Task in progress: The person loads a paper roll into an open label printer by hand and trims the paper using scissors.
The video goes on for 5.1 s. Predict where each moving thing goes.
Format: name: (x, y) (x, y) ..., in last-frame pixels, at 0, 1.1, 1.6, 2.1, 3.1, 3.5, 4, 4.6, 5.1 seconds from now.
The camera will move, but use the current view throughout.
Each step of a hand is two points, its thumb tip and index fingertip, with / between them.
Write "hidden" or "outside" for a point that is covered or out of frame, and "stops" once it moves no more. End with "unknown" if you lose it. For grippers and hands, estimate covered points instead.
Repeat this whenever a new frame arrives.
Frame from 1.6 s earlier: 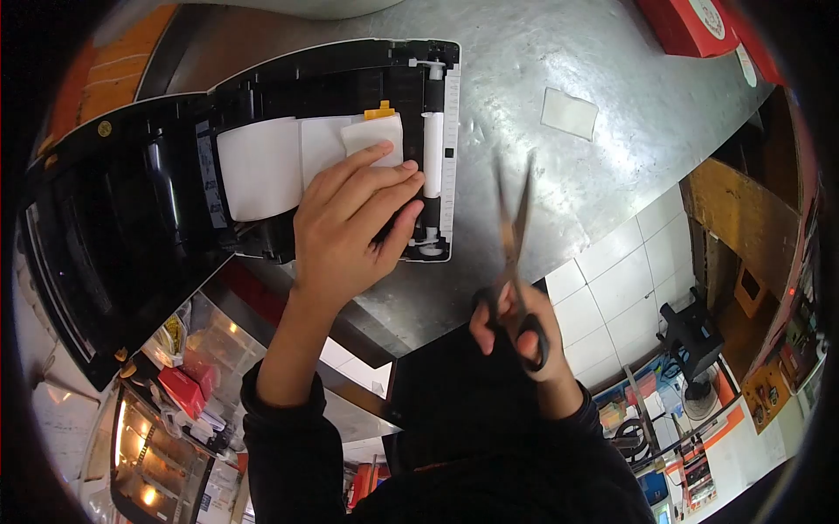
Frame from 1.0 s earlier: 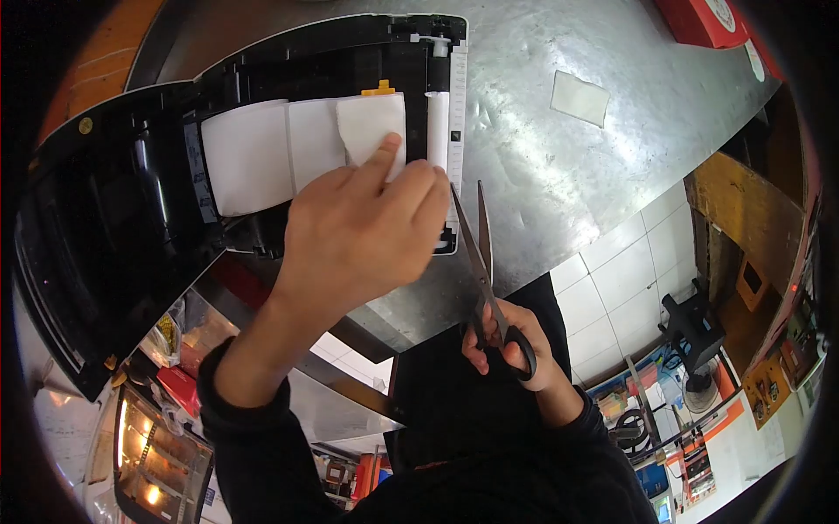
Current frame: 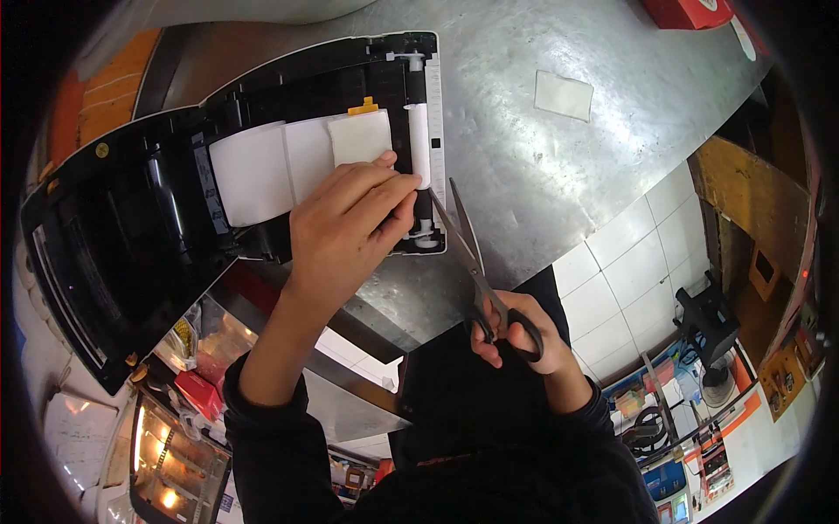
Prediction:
black-handled scissors: (480, 280) (573, 169) (503, 194) (488, 168) (463, 171) (471, 169) (466, 173) (475, 301) (447, 298)
white label paper roll: (252, 174) (243, 178) (243, 178) (243, 178) (243, 178) (243, 178) (237, 184) (230, 189) (228, 188)
left hand: (402, 193)/(412, 180) (420, 198)/(421, 197) (421, 200)/(408, 188) (409, 182)/(397, 182) (418, 204)/(409, 205) (403, 179)/(399, 184) (393, 215)/(372, 198) (414, 235)/(397, 199) (403, 241)/(396, 205)
right hand: (524, 330)/(483, 337) (512, 201)/(549, 188) (422, 243)/(467, 198) (415, 224)/(461, 185) (415, 226)/(461, 188) (423, 233)/(472, 193) (420, 227)/(478, 196) (513, 322)/(469, 354) (458, 337)/(435, 343)

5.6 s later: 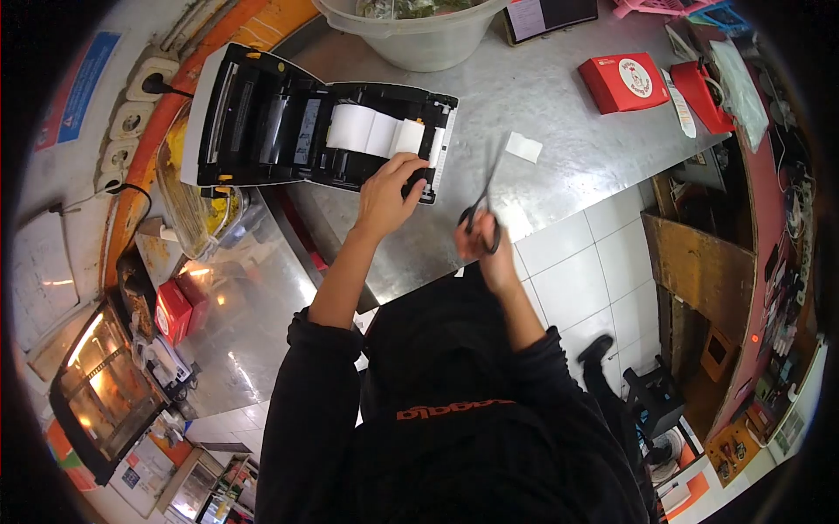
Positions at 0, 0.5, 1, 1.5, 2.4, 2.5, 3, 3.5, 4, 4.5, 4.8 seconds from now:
black-handled scissors: (486, 194) (448, 216) (446, 219) (448, 217) (449, 216) (449, 216) (452, 213) (443, 216) (452, 209) (500, 189) (503, 182)
left hand: (423, 183)/(425, 167) (424, 183)/(425, 166) (430, 172)/(430, 163) (430, 171)/(421, 167) (424, 160)/(426, 153) (425, 163)/(429, 152) (427, 169)/(431, 154) (426, 169)/(429, 162) (425, 163)/(427, 157) (435, 163)/(429, 160) (426, 161)/(427, 160)
right hand: (489, 214)/(462, 228) (460, 230)/(438, 257) (459, 233)/(438, 260) (460, 234)/(440, 258) (457, 231)/(444, 253) (458, 230)/(443, 253) (467, 222)/(446, 255) (437, 232)/(435, 244) (456, 204)/(446, 219) (493, 203)/(483, 219) (486, 206)/(515, 206)

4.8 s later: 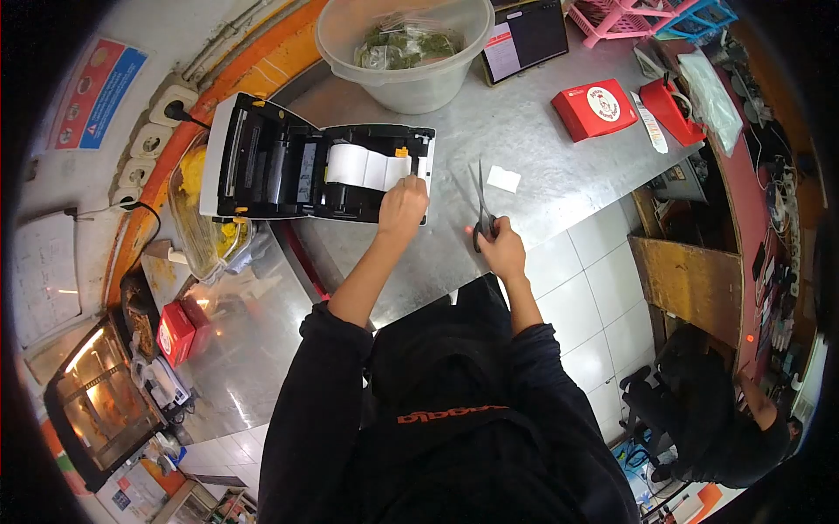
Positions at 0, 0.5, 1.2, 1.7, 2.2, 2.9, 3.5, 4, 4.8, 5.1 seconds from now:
black-handled scissors: (482, 210) (480, 208) (440, 232) (436, 232) (455, 211) (462, 216) (450, 190) (447, 191) (447, 189) (449, 183)
right hand: (468, 231)/(496, 231) (483, 233)/(505, 226) (446, 243)/(442, 268) (444, 241)/(435, 269) (451, 220)/(443, 238) (444, 230)/(456, 240) (425, 205)/(443, 208) (424, 204)/(440, 210) (423, 202)/(440, 211) (424, 199)/(445, 207)

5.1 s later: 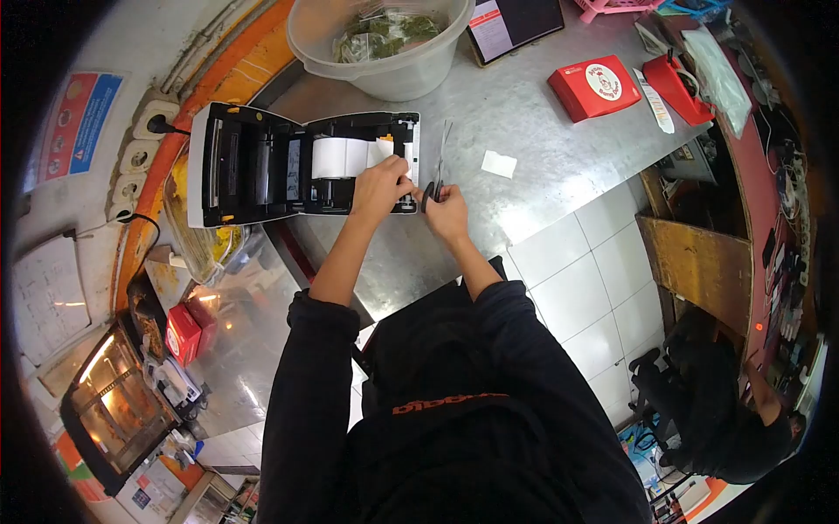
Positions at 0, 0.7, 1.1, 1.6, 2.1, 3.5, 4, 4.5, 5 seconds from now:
black-handled scissors: (439, 173) (421, 224) (418, 220) (442, 177) (437, 168) (432, 166) (432, 170) (432, 172) (442, 172)
left hand: (409, 180)/(399, 177) (401, 176)/(400, 174) (399, 174)/(397, 173) (401, 181)/(396, 178) (403, 175)/(393, 173) (405, 173)/(393, 177) (402, 170)/(392, 179) (396, 160)/(388, 167) (398, 173)/(392, 171)
right hand: (413, 191)/(437, 197) (420, 236)/(418, 259) (424, 231)/(417, 259) (416, 189)/(429, 198) (412, 182)/(433, 189) (405, 184)/(426, 186) (409, 179)/(420, 185) (410, 181)/(422, 187) (423, 184)/(434, 189)

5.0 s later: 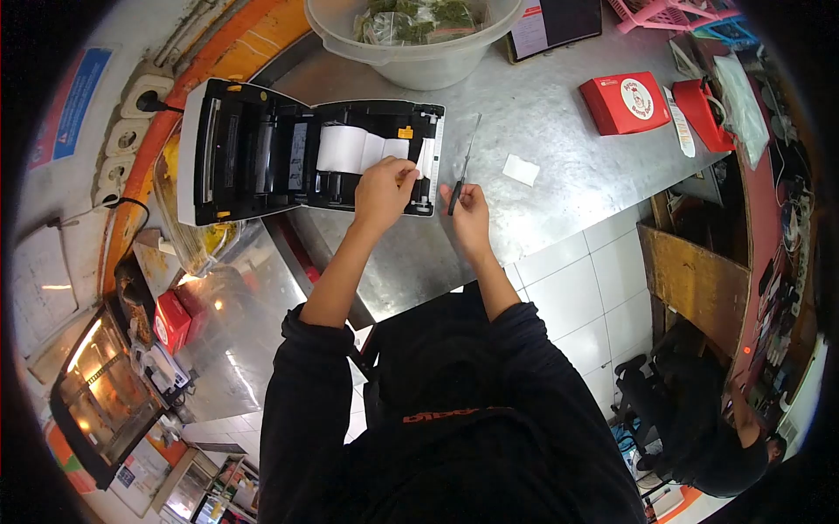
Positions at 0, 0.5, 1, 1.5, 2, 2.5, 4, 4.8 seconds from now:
black-handled scissors: (463, 174) (440, 219) (476, 177) (485, 174) (485, 174) (485, 174) (421, 234) (412, 232)
left hand: (418, 173)/(411, 170) (418, 175)/(410, 173) (423, 170)/(412, 178) (418, 187)/(410, 191) (417, 185)/(409, 192) (414, 189)/(408, 186) (410, 190)/(404, 191) (410, 192)/(403, 191)
right hand: (443, 186)/(453, 192) (450, 232)/(434, 258) (484, 200)/(500, 196) (419, 168)/(441, 169) (425, 169)/(442, 165) (423, 176)/(437, 167) (435, 267)/(412, 282) (413, 267)/(396, 277)

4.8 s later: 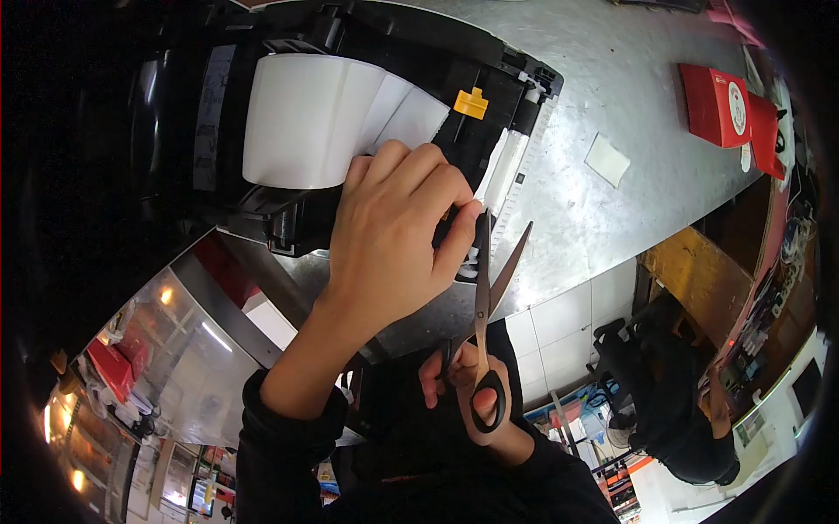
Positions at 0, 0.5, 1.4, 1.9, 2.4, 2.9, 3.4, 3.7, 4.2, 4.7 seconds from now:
black-handled scissors: (481, 318) (466, 314) (481, 316) (482, 300) (574, 283) (557, 240) (522, 310) (470, 326) (465, 323) (454, 305)
white label paper roll: (311, 121) (309, 122) (306, 125) (305, 126) (309, 139) stops
left hand: (465, 208)/(452, 209) (462, 209)/(450, 211) (461, 203)/(456, 201) (460, 211)/(455, 214) (474, 233)/(481, 215) (466, 220)/(462, 225) (470, 204)/(464, 182) (465, 208)/(453, 205) stops
right hand: (494, 405)/(429, 369) (458, 401)/(420, 357) (475, 401)/(439, 368) (453, 375)/(438, 346) (551, 356)/(505, 315) (470, 268)/(501, 256) (505, 400)/(469, 351) (473, 411)/(425, 379) (455, 407)/(414, 373) (417, 389)/(409, 343)

